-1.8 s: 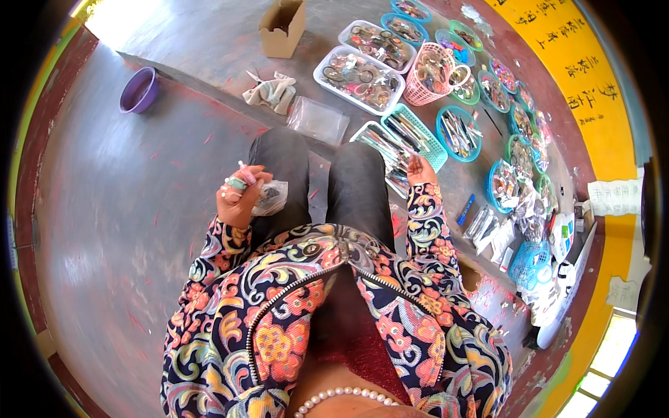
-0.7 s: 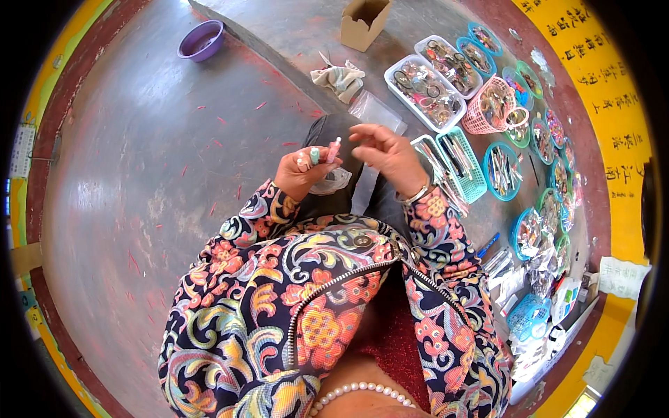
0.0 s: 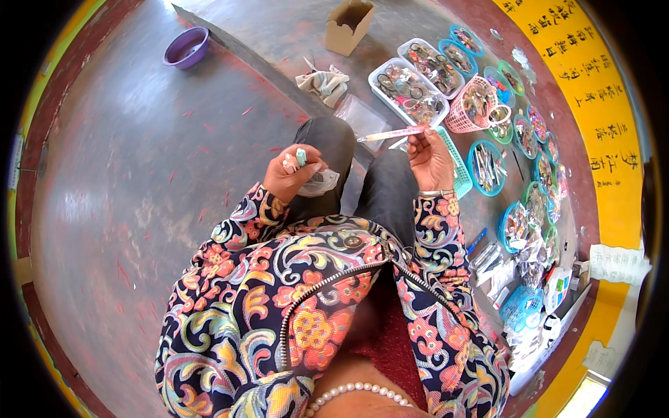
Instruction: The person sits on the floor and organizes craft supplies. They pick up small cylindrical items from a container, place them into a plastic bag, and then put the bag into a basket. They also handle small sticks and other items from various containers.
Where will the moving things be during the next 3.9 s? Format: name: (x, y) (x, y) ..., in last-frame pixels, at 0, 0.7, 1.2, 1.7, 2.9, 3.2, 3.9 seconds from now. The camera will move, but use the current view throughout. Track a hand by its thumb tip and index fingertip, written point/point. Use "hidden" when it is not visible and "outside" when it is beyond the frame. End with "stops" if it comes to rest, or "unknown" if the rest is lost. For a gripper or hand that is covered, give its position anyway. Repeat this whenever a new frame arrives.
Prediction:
clear zip bag: (319, 183) (320, 181) (318, 184) (318, 191) (366, 183) (360, 179) (360, 191)
mint green pen: (301, 158) (304, 155) (304, 155) (315, 137) (404, 155) (415, 160) hidden
pale pink pen: (292, 161) (290, 160) (292, 159) (299, 137) (355, 126) (347, 130) (363, 146)
pinkish white pen: (287, 166) (284, 163) (285, 163) (291, 138) (347, 125) (340, 129) (354, 143)
left hand: (316, 166)/(318, 157) (315, 165)/(321, 158) (313, 167)/(320, 160) (319, 156)/(328, 147) (372, 145)/(377, 143) (362, 144)/(366, 144) (362, 161)/(371, 155)
right hand: (430, 130)/(423, 126) (478, 180)/(475, 180) (459, 173)/(456, 172) (424, 147)/(419, 144) (429, 163)/(425, 157) (437, 174)/(433, 173) (458, 171)/(456, 171)

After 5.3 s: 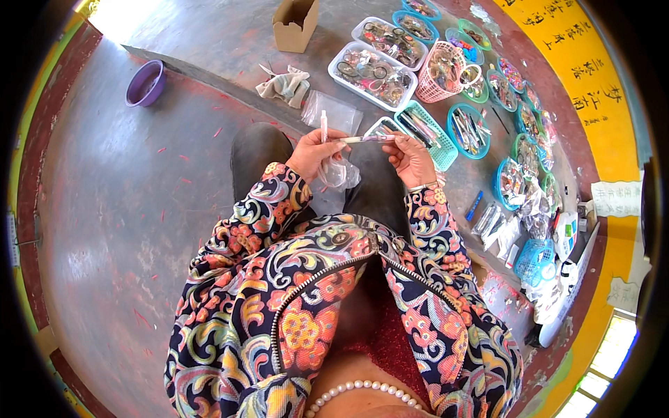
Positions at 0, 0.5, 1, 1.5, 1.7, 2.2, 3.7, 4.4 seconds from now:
clear zip bag: (339, 173) (337, 174) (338, 180) (333, 187) (334, 187) (334, 184) (323, 144) (347, 148)
pale pink pen: (368, 138) (407, 146) (427, 134) hidden hidden hidden hidden hidden
pinkish white pen: (324, 132) (326, 130) (337, 132) (350, 139) (360, 143) (407, 131) hidden hidden
left hand: (340, 143)/(344, 135) (333, 138)/(339, 136) (338, 143)/(345, 138) (346, 155)/(352, 149) (349, 159)/(354, 155) (343, 146)/(347, 155) (292, 119)/(304, 117) (294, 123)/(317, 128)
right hand: (400, 138)/(393, 134) (430, 149)/(426, 148) (442, 143)/(439, 144) (364, 136)/(357, 130) (380, 127)/(373, 127) (437, 127)/(433, 128) (364, 139)/(359, 136) (389, 131)/(387, 134)

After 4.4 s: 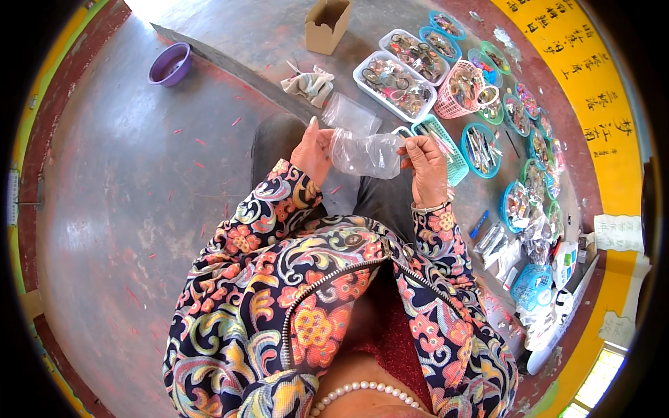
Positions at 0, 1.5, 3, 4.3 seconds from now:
clear zip bag: (367, 155) (356, 134) (392, 149) (393, 160)
left hand: (316, 124)/(339, 131) (305, 122)/(324, 123) (348, 153)/(352, 154) (335, 126)/(348, 135)
right hand: (410, 143)/(408, 145) (400, 156)/(397, 157) (444, 142)/(434, 148) (449, 142)/(442, 144)

